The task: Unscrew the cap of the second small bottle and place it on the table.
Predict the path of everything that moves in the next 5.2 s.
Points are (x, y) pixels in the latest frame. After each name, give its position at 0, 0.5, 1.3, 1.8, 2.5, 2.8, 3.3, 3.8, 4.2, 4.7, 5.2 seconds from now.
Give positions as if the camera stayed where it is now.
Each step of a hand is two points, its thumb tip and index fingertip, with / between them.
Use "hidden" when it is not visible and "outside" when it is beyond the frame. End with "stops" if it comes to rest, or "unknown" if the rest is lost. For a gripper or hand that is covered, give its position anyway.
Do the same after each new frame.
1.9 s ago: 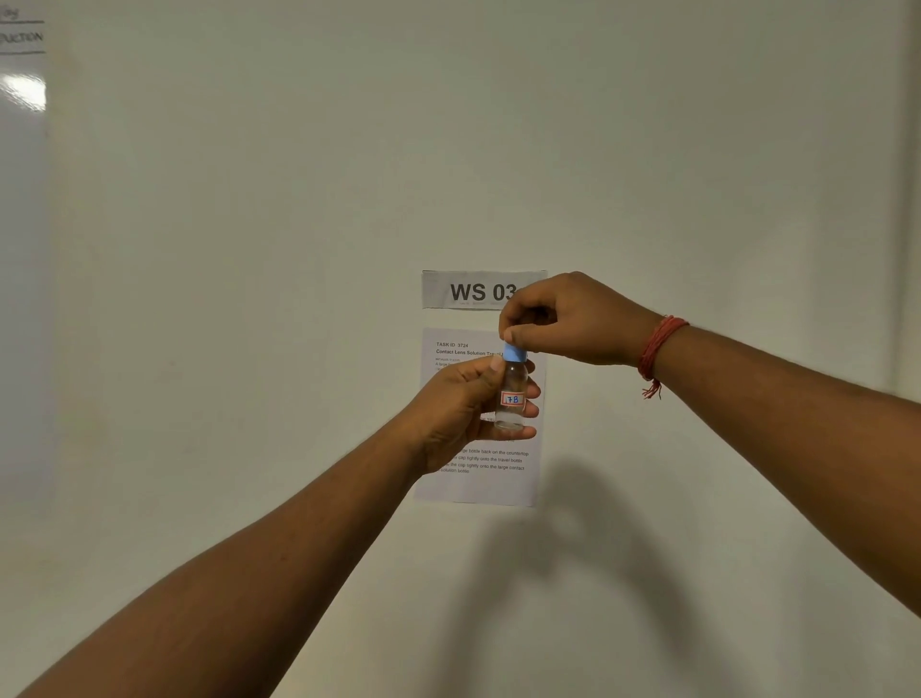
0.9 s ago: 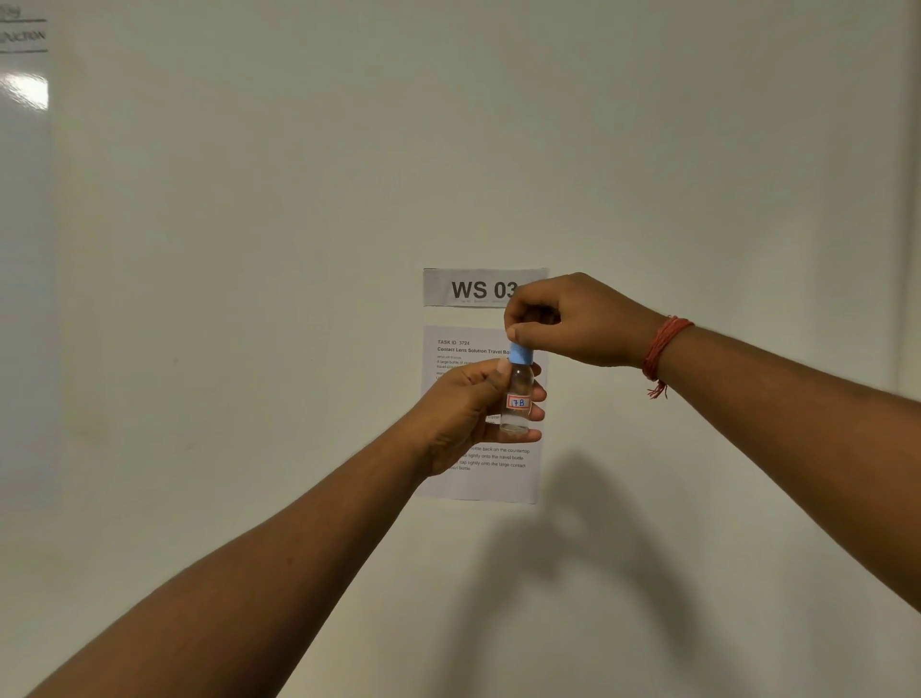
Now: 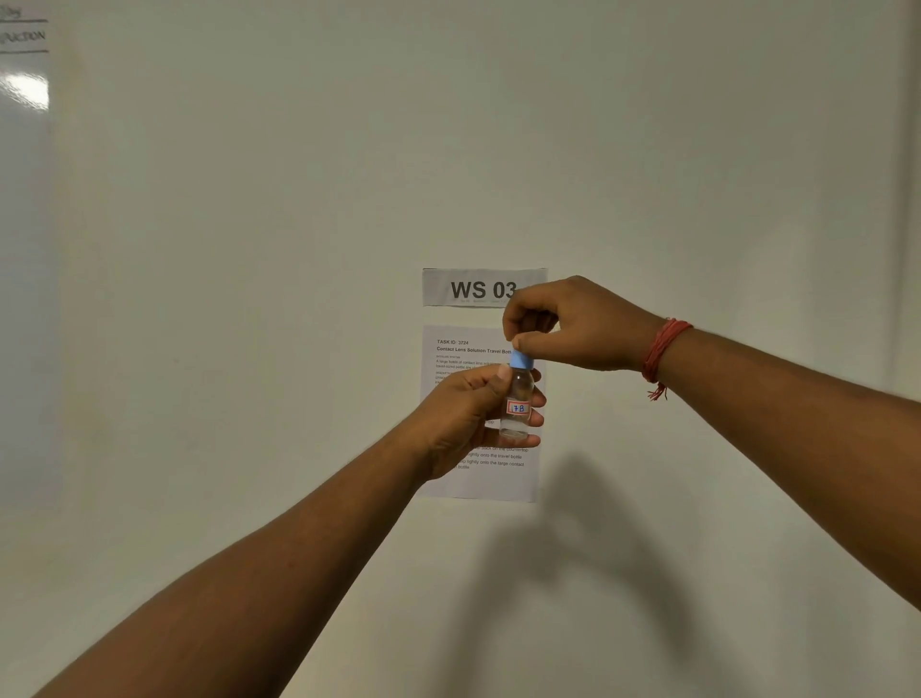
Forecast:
small clear bottle: (518, 406) (522, 408) (528, 414) (527, 411) (507, 660) outside outside outside outside outside outside
small blue cap: (521, 360) (525, 363) (532, 363) (537, 354) (550, 609) outside outside outside outside outside outside
left hand: (515, 365)/(538, 382) (516, 366)/(542, 384) (522, 374)/(547, 390) (525, 375)/(549, 388) (499, 637)/(521, 632) outside outside outside outside outside outside
right hand: (518, 340)/(509, 337) (517, 344)/(516, 346) (535, 348)/(517, 353) (541, 342)/(525, 344) (558, 602)/(544, 603) outside outside outside outside outside outside

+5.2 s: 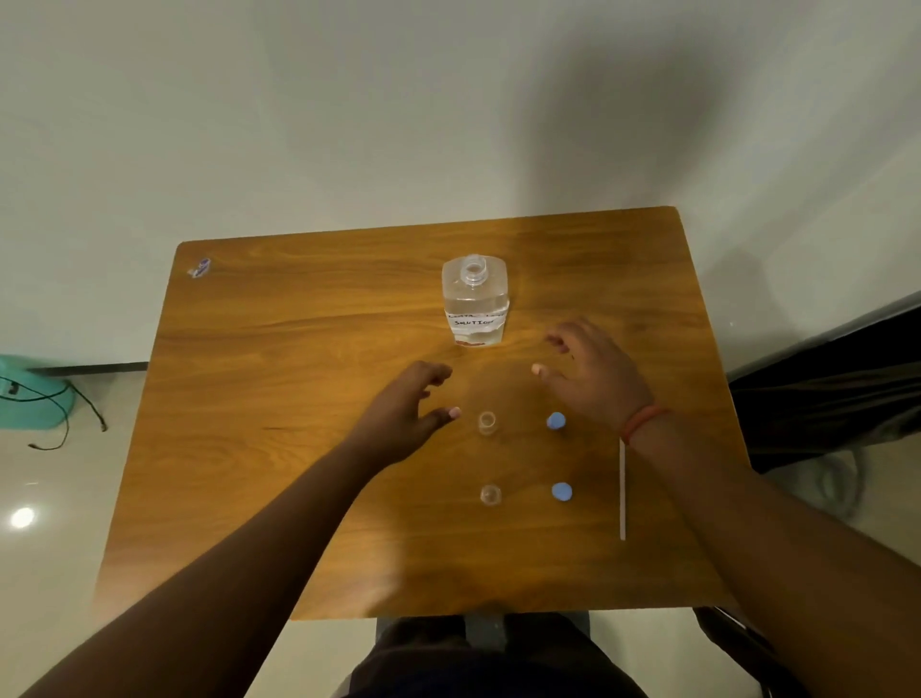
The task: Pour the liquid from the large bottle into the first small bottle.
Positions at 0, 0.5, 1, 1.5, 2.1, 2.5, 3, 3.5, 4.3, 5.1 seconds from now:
small clear bottle: (486, 423) (486, 423) (486, 423) (486, 419) (465, 396) (442, 291) hidden hidden hidden hidden
large clear contact lens solution bottle: (475, 301) (475, 301) (475, 301) (474, 300) (484, 287) (528, 196) hidden hidden hidden hidden
left hand: (454, 410)/(450, 371) (477, 405)/(468, 350) (485, 434)/(495, 392) (482, 428)/(494, 403) (468, 403)/(474, 384) (448, 289)/(440, 306) unknown
right hand: (537, 366)/(544, 341) (502, 324)/(519, 274) (485, 319)/(501, 256) (477, 313)/(490, 258) (487, 295)/(500, 242) (546, 184)/(555, 82) unknown

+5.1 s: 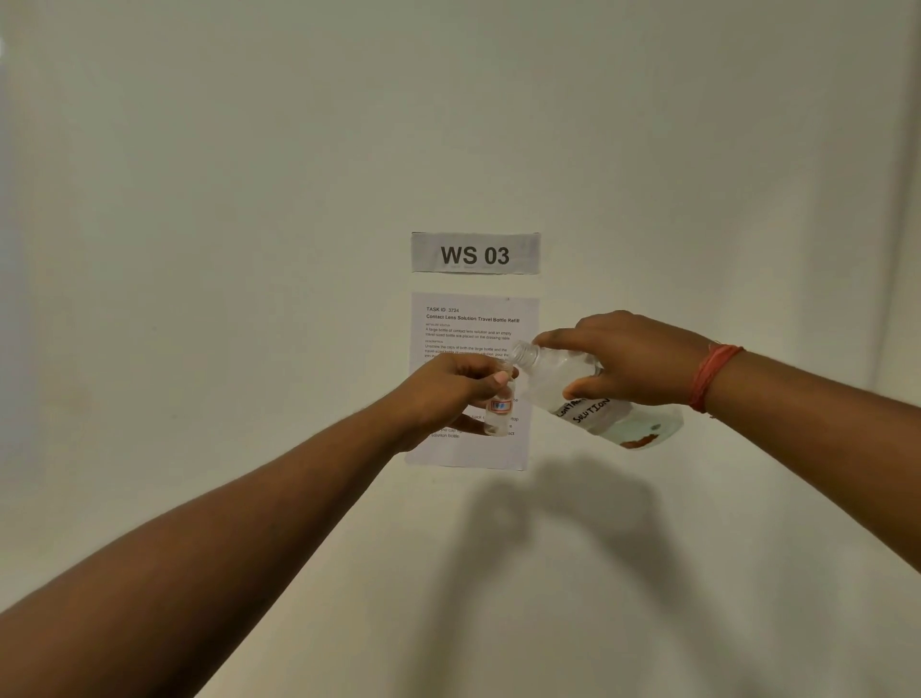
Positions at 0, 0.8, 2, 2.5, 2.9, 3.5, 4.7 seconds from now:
large clear contact lens solution bottle: (596, 396) (598, 375) (597, 367) stops
right hand: (561, 384)/(530, 328) (558, 370)/(521, 317) (559, 369)/(514, 323) (556, 368)/(508, 325) (556, 367)/(506, 326) stops

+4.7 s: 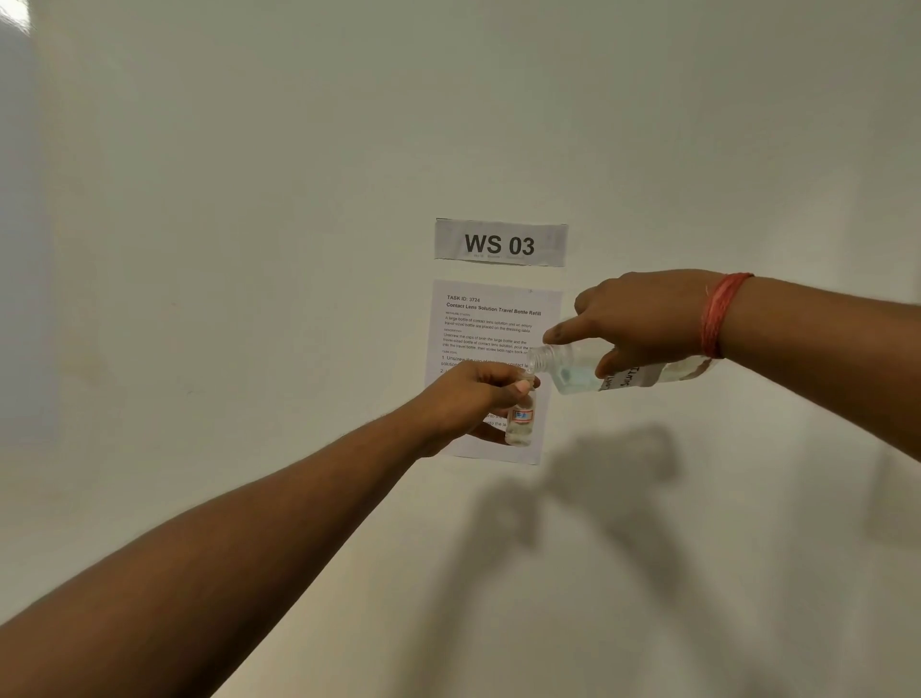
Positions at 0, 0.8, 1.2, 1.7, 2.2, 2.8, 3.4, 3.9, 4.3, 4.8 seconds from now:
small clear bottle: (521, 412) (521, 414) (521, 415) (524, 416) (526, 418) (530, 422) stops
large clear contact lens solution bottle: (620, 360) (621, 365) (623, 364) (627, 366) (630, 368) (632, 372) stops
left hand: (524, 385)/(539, 385) (524, 389)/(539, 390) (525, 388)/(538, 390) (528, 390)/(541, 391) (531, 391)/(544, 394) (533, 395)/(548, 394) stops
right hand: (584, 365)/(530, 324) (585, 369)/(532, 325) (587, 369)/(533, 325) (590, 371)/(537, 328) (593, 371)/(539, 329) (596, 375)/(541, 334) stops

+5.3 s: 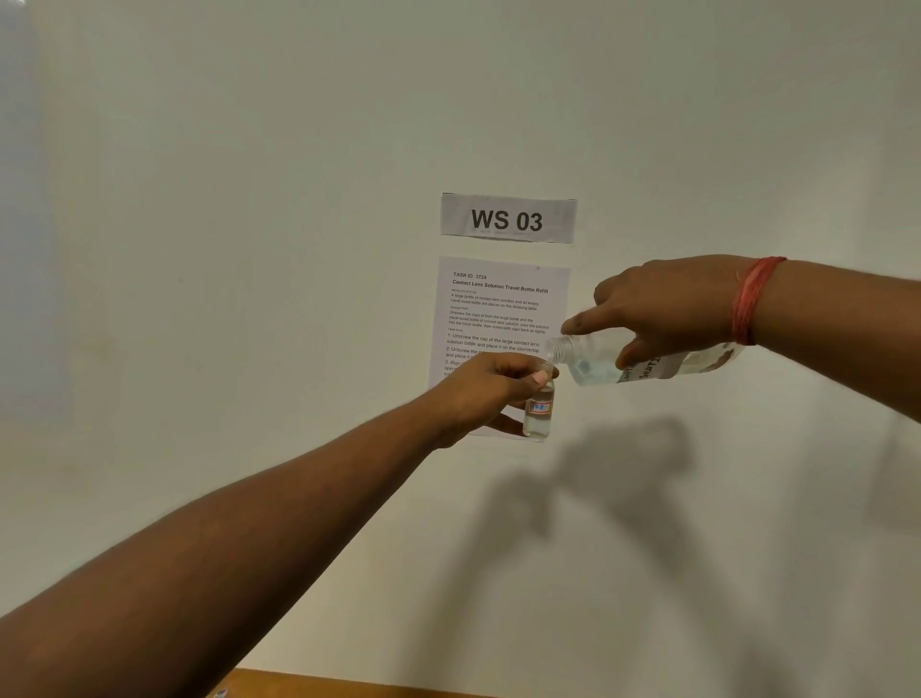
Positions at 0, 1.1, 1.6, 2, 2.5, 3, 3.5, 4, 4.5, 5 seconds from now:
small clear bottle: (540, 403) (536, 405) (535, 406) (535, 407) (535, 408) (537, 408) (537, 421) (528, 475) (507, 621) outside
large clear contact lens solution bottle: (640, 351) (637, 352) (636, 354) (633, 355) (634, 356) (637, 357) (642, 386) (607, 474) (545, 619) outside
left hand: (542, 374)/(556, 373) (540, 373)/(555, 373) (540, 375)/(553, 374) (537, 377)/(550, 379) (539, 376)/(552, 376) (539, 377)/(553, 377) (538, 391)/(552, 388) (529, 449)/(544, 447) (506, 605)/(517, 595) outside
right hand: (605, 358)/(550, 316) (602, 359)/(546, 316) (602, 359)/(546, 317) (599, 363)/(544, 320) (601, 362)/(544, 320) (602, 363)/(545, 321) (601, 388)/(553, 338) (600, 464)/(585, 408) (542, 612)/(550, 553) outside/(506, 680)

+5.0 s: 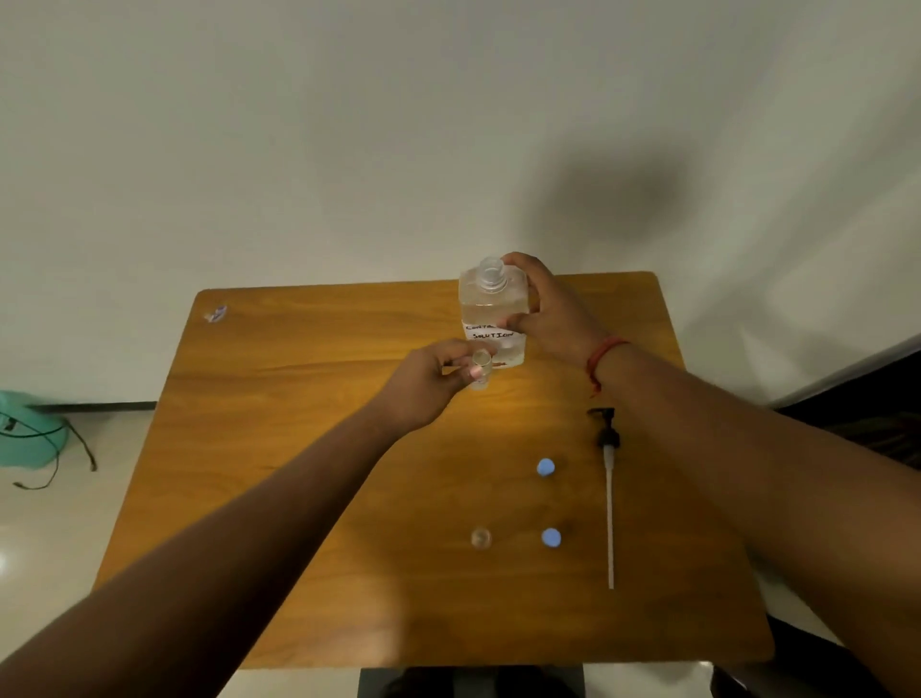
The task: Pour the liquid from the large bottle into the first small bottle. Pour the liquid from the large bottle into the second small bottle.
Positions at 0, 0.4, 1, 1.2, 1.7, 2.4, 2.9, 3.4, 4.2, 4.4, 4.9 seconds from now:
small clear bottle: (481, 538) (481, 538) (481, 538) (481, 538) (481, 538) (481, 538) (481, 538) (481, 538) (480, 538) (478, 517) (455, 385)
small clear bottle: (481, 368) (474, 426) (473, 444) (474, 448) (473, 458) stops
large clear contact lens solution bottle: (494, 314) (477, 354) (474, 361) (475, 360) (474, 362) (475, 363) (474, 365) (474, 364) (477, 362) (481, 355) (513, 271)
left hand: (479, 368)/(492, 351) (472, 429)/(485, 415) (469, 449)/(480, 430) (470, 452)/(483, 432) (466, 462)/(480, 442) (462, 464)/(471, 428) (459, 551)/(462, 497) (481, 568)/(490, 516) (481, 543)/(492, 517) (480, 524)/(492, 497) (452, 377)/(461, 365)
right hand: (498, 326)/(501, 265) (485, 367)/(480, 310) (479, 377)/(482, 319) (479, 377)/(484, 319) (483, 380)/(492, 316) (482, 383)/(499, 315) (483, 386)/(517, 320) (470, 375)/(497, 309) (475, 370)/(479, 320) (477, 360)/(484, 309) (509, 255)/(525, 173)

